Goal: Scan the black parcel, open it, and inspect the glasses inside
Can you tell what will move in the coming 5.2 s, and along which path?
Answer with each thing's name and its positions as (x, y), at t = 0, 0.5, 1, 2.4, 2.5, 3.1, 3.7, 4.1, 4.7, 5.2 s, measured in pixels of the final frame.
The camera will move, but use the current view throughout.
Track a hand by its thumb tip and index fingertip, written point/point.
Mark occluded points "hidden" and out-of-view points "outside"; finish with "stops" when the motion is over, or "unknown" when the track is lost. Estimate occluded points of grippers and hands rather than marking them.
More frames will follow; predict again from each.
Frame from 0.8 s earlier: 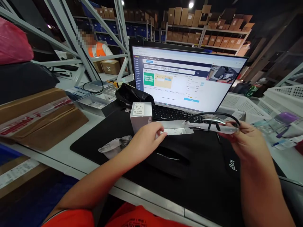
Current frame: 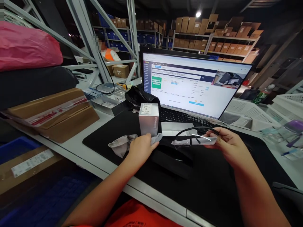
black-framed glasses: (196, 136) (184, 141) (173, 147) hidden hidden hidden hidden hidden hidden hidden
narrow clear plastic sleeve: (194, 141) (186, 145) (173, 152) hidden hidden hidden hidden hidden hidden hidden
white translucent wrapping sheet: (156, 139) (161, 141) (147, 147) (180, 152) (179, 148) (186, 171) (178, 140) (174, 142) (185, 134) (182, 135)
gray pouch with blue drawstring: (121, 145) (121, 145) (121, 145) (121, 145) (121, 145) (121, 145) (121, 145) (121, 145) (119, 137) (123, 137)
left hand: (155, 141)/(149, 142) (159, 143)/(158, 147) (162, 151)/(162, 157) (159, 158)/(163, 147) (160, 157)/(161, 149) (176, 162)/(183, 158) (175, 149)/(178, 150) (179, 159)/(180, 160) (129, 147)/(127, 140) (121, 134)/(124, 136)
right hand: (209, 134)/(207, 134) (202, 140)/(199, 137) (179, 148)/(177, 148) (186, 153)/(186, 152) (196, 143)/(193, 141) (205, 159)/(200, 155) (198, 133)/(194, 134) (185, 144)/(177, 143) (193, 139)/(193, 135) (188, 141)/(190, 135)

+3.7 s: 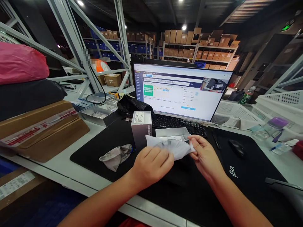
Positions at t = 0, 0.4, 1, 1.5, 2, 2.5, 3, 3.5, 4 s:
white translucent wrapping sheet: (171, 148) (169, 149) (180, 139) (176, 142) (163, 156) (159, 161) (166, 163) (171, 162) (174, 168)
gray pouch with blue drawstring: (116, 157) (116, 157) (111, 150) (115, 149) (119, 165) (120, 161) (150, 161) (157, 164) (159, 154)
left hand: (168, 157)/(172, 158) (173, 167)/(175, 167) (122, 159)/(120, 152) (113, 146)/(116, 148) (131, 170)/(137, 163) (135, 171)/(142, 150) (150, 167)/(158, 143) (156, 168)/(162, 145) (164, 174)/(174, 156)
right hand: (190, 138)/(187, 139) (179, 150)/(171, 150) (186, 144)/(186, 140) (182, 147)/(183, 140) (170, 162)/(169, 153) (168, 165)/(167, 155) (175, 163)/(166, 157) (175, 164)/(171, 164) (173, 164)/(166, 160)

